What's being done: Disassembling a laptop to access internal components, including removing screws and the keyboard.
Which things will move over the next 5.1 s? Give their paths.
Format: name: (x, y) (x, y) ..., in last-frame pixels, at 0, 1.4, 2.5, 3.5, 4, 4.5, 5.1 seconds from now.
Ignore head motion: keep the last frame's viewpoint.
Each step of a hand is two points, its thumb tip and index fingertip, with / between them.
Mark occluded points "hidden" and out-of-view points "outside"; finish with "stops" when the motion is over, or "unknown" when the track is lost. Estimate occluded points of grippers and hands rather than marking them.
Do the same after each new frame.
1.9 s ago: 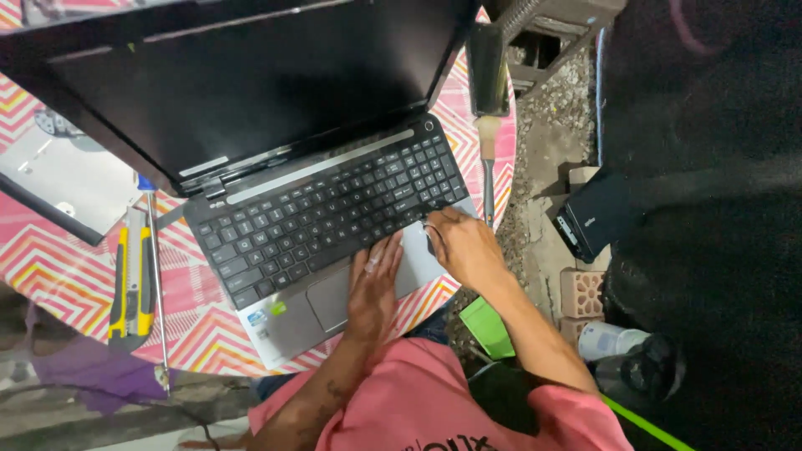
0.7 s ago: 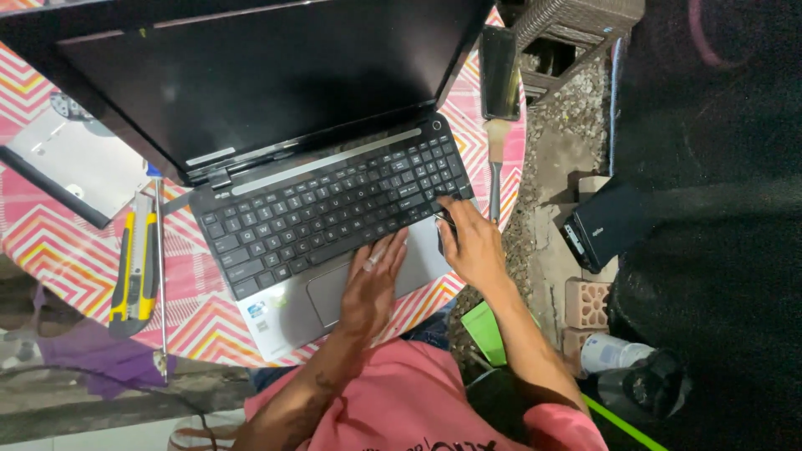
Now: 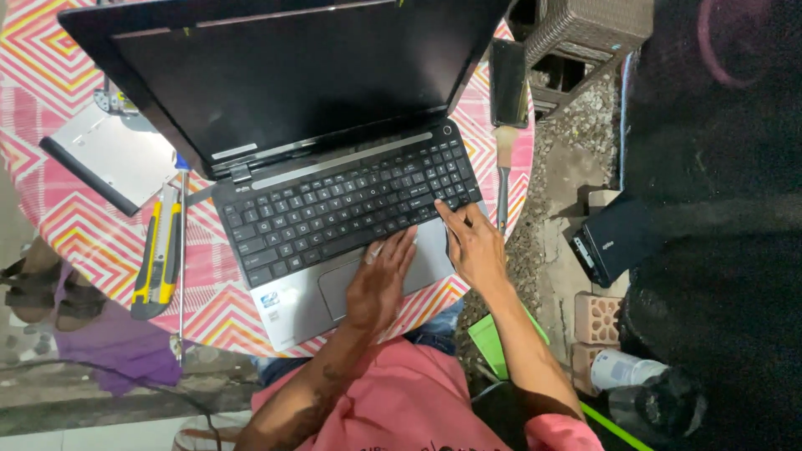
black laptop keyboard with silver back: (351, 207) (362, 205) (358, 282) (374, 225) (363, 216) (374, 226) (347, 296)
small dark pry tool: (449, 238) (449, 244) (501, 305) (482, 313) (472, 317) (475, 327) (482, 312)
left hand: (376, 259)/(380, 246) (399, 205)/(417, 211) (397, 344)/(383, 305) (366, 308)/(371, 295) unknown
right hand: (452, 226)/(436, 207) (448, 219)/(441, 191) (488, 288)/(523, 272) (469, 284)/(469, 282) (462, 271)/(466, 268) (475, 275)/(474, 263) (501, 272)/(489, 251)

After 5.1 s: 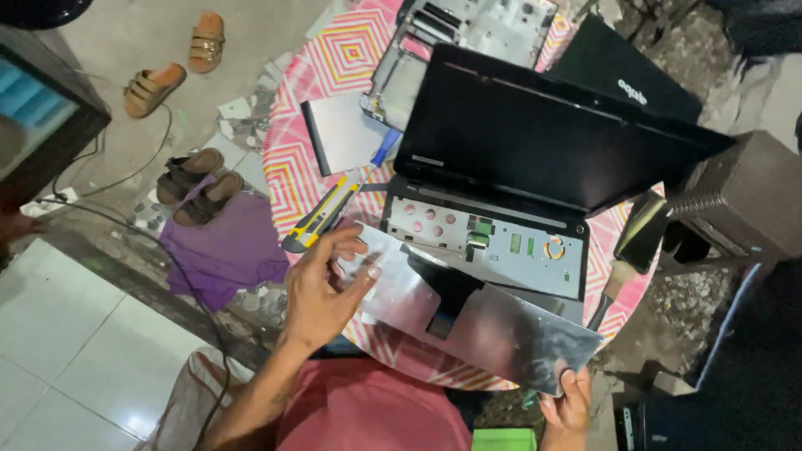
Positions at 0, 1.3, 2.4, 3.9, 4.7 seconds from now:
black and silver laptop: (495, 207) (495, 207) (506, 212) (506, 255) (497, 264)
black laptop keyboard with silver back: (461, 307) (381, 78) (412, 87) stops
small dark pry tool: (530, 400) (524, 294) hidden hidden hidden
left hand: (370, 273)/(360, 231) (312, 82)/(314, 119) (449, 65)/(415, 99) (416, 193)/(376, 211) (404, 195)/(379, 222)
right hand: (568, 373)/(563, 350) (513, 283)/(524, 284) (495, 348)/(512, 322) (629, 355)/(621, 322) (652, 269)/(659, 253)

